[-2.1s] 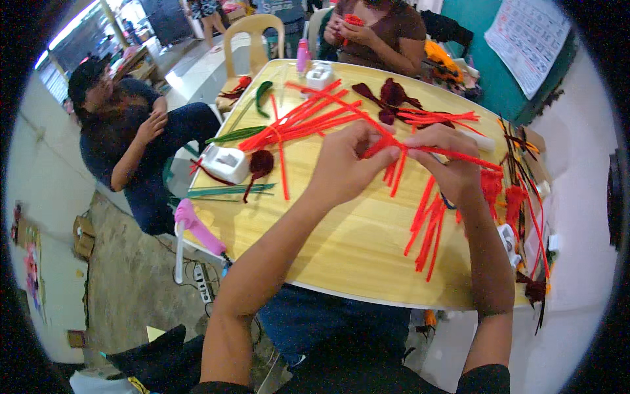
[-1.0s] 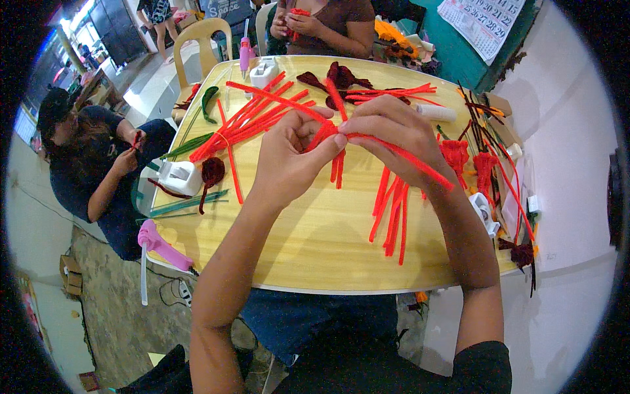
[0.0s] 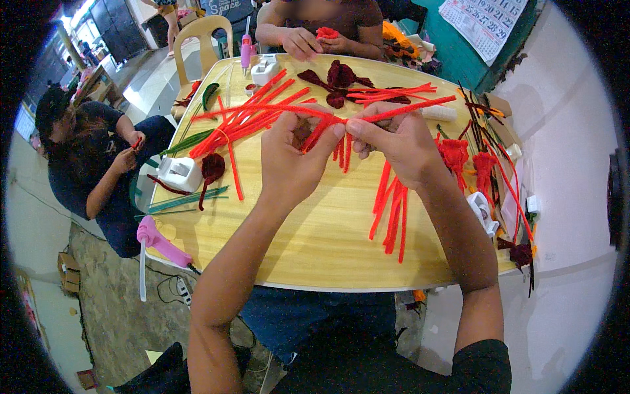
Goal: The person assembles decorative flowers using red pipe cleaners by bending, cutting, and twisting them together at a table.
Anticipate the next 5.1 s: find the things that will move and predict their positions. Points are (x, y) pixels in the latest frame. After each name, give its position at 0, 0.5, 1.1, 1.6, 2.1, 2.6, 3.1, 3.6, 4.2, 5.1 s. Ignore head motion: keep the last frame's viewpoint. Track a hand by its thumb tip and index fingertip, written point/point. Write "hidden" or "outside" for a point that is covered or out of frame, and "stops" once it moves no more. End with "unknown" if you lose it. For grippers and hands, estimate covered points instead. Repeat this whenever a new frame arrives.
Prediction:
long red pipe cleaner with fringe of short strands: (333, 122) (340, 125) (318, 111) (324, 115) (335, 119) (348, 126) (351, 130) stops
short red pipe cleaner: (380, 188) (380, 188) (386, 195) (390, 195) (372, 136) (339, 118) (340, 114) stops
left hand: (340, 130)/(328, 114) (354, 145)/(359, 154) (330, 123)/(338, 122) (319, 110)/(333, 111) (335, 123)/(332, 114) (327, 124)/(335, 121) (332, 125)/(334, 124) (327, 120)/(333, 122) (338, 128)/(341, 125) (331, 122)/(333, 116)
right hand: (352, 122)/(351, 129) (352, 120)/(355, 118) (399, 188)/(399, 178) (399, 198)/(396, 186) (371, 141)/(371, 124) (340, 117)/(349, 110) (351, 111)/(350, 94) (348, 121)/(349, 96) (348, 105)/(355, 99) (343, 109)/(355, 103)

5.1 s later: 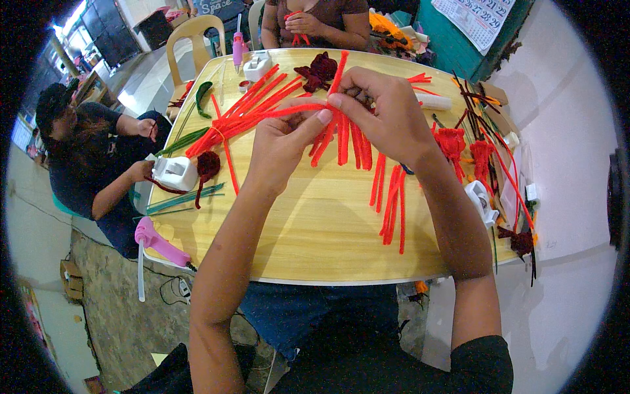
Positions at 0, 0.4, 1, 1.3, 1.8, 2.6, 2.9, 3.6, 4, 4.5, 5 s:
long red pipe cleaner with fringe of short strands: (348, 122) (331, 111) (334, 118) (328, 115) (323, 105) (327, 115) (323, 113) (332, 108) (324, 107) (328, 109) (329, 121)
short red pipe cleaner: (331, 104) (318, 100) (318, 124) (313, 129) (313, 124) (314, 133) (321, 127) (331, 107) (318, 110) (321, 122) (321, 139)
left hand: (323, 114)/(325, 108) (312, 108)/(313, 107) (323, 113)/(316, 109) (314, 110)/(315, 110) (307, 109)/(304, 102) (315, 114)/(311, 112) (311, 108)/(311, 112) (320, 109)/(319, 108) (314, 109)/(313, 107) (319, 114)/(316, 108) (317, 117)/(311, 120)
right hand: (334, 100)/(346, 94) (329, 116)/(332, 96) (336, 115)/(334, 106) (350, 92)/(355, 84) (340, 127)/(314, 95) (325, 126)/(326, 107) (329, 126)/(329, 110) (332, 106)/(337, 101) (328, 111)/(326, 100) (330, 112)/(333, 102) (332, 122)/(333, 115)

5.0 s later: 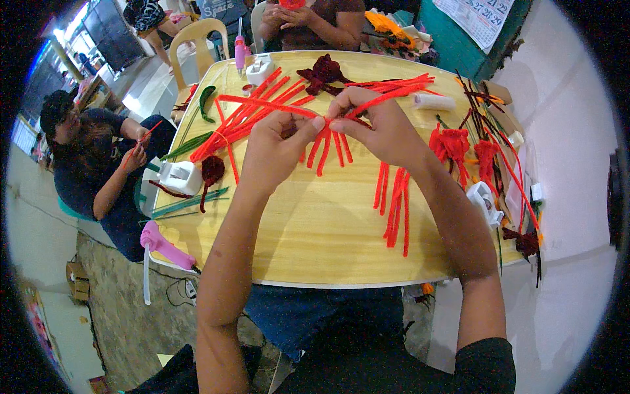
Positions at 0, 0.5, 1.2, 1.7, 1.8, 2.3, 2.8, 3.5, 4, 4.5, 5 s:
long red pipe cleaner with fringe of short strands: (331, 124) (325, 128) (331, 114) (329, 120) (330, 119) (335, 121) (320, 118) (324, 126) (320, 123) (313, 124) (375, 103)
left hand: (319, 121)/(313, 124) (316, 120)/(312, 127) (320, 118)/(321, 118) (321, 124)/(320, 125) (323, 123)/(322, 125) (324, 124)/(320, 126) (312, 117)/(315, 116) (328, 124)/(336, 138) (330, 124)/(331, 145) (323, 128)/(330, 137) (269, 110)/(267, 95)
right hand: (334, 126)/(335, 118) (331, 137)/(333, 122) (336, 119)/(336, 104) (337, 112)/(339, 102) (336, 113)/(339, 103) (337, 109)/(333, 103) (339, 111)/(337, 106) (335, 118)/(336, 113) (357, 131)/(336, 108) (394, 115)/(379, 103) (434, 68)/(435, 81)

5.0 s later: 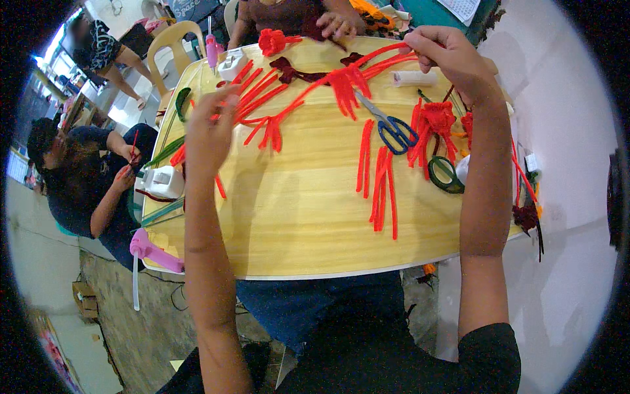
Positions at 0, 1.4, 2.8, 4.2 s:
long red pipe cleaner with fringe of short strands: (344, 81) hidden (288, 141) (288, 141)
short red pipe cleaner: hidden hidden (353, 123) (426, 179)
left hand: (240, 103)/(238, 89) (324, 124)/(317, 116) (331, 118)/(327, 112) (367, 164)/(369, 150)
right hand: (407, 39)/(410, 53) outside (380, 132)/(381, 125) (522, 158)/(524, 151)

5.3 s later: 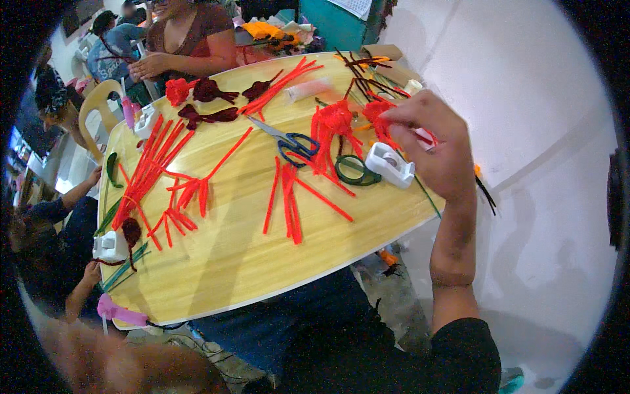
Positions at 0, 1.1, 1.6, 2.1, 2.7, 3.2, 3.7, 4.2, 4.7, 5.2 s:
long red pipe cleaner: hidden (228, 150) (235, 154) (234, 151) (245, 166) (252, 154) (232, 162) (233, 165) (232, 158) (248, 154)
short red pipe cleaner: (335, 181) (332, 166) (217, 150) (211, 151) (234, 157) (246, 137) (225, 150) (225, 155) (224, 146) (247, 134)
left hand: (129, 326)/(71, 280) (225, 154)/(234, 150) (226, 156)/(231, 148) (223, 160)/(231, 157) (237, 167)/(237, 166) (231, 170)/(238, 156) (230, 171)/(237, 168) (224, 165)/(234, 173) (230, 169)/(233, 160) (242, 165)/(240, 154)
right hand: (396, 125)/(393, 116) (337, 174)/(340, 165) (246, 160)/(244, 147) (245, 164)/(245, 145) (248, 172)/(247, 160) (253, 155)/(255, 149) (243, 167)/(246, 158) (241, 171)/(244, 162) (242, 164)/(243, 156) (253, 157)/(252, 149)

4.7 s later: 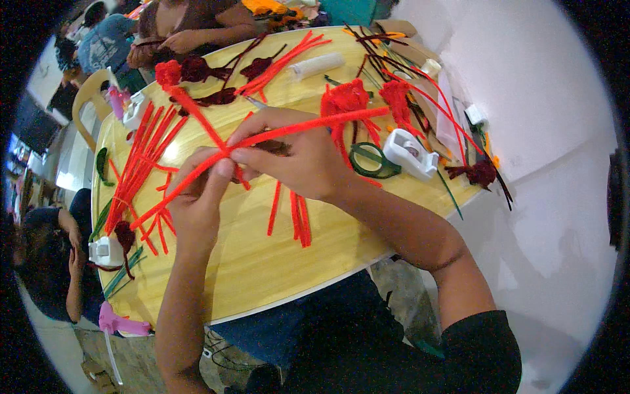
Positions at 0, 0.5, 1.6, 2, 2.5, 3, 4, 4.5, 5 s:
long red pipe cleaner: (227, 151) (246, 145) (241, 153) (246, 149) (238, 150) (241, 150) (251, 149) (237, 140) (240, 144)
short red pipe cleaner: (217, 138) (248, 121) (230, 138) (239, 143) (229, 141) (239, 137) (253, 175) (239, 166) (243, 170)
left hand: (225, 164)/(229, 152) (239, 160)/(238, 145) (249, 164)/(245, 147) (248, 158)/(249, 154) (236, 152)/(243, 149) (240, 155)/(242, 155) (247, 159)/(244, 156) (231, 151)/(237, 148) (232, 153)/(236, 148)
right hand: (240, 160)/(240, 148) (253, 150)/(252, 139) (256, 154)/(238, 142) (259, 150)/(242, 141) (255, 155)/(238, 146) (254, 154)/(239, 140) (261, 144)/(258, 142) (265, 122)/(244, 127) (258, 130)/(240, 130)

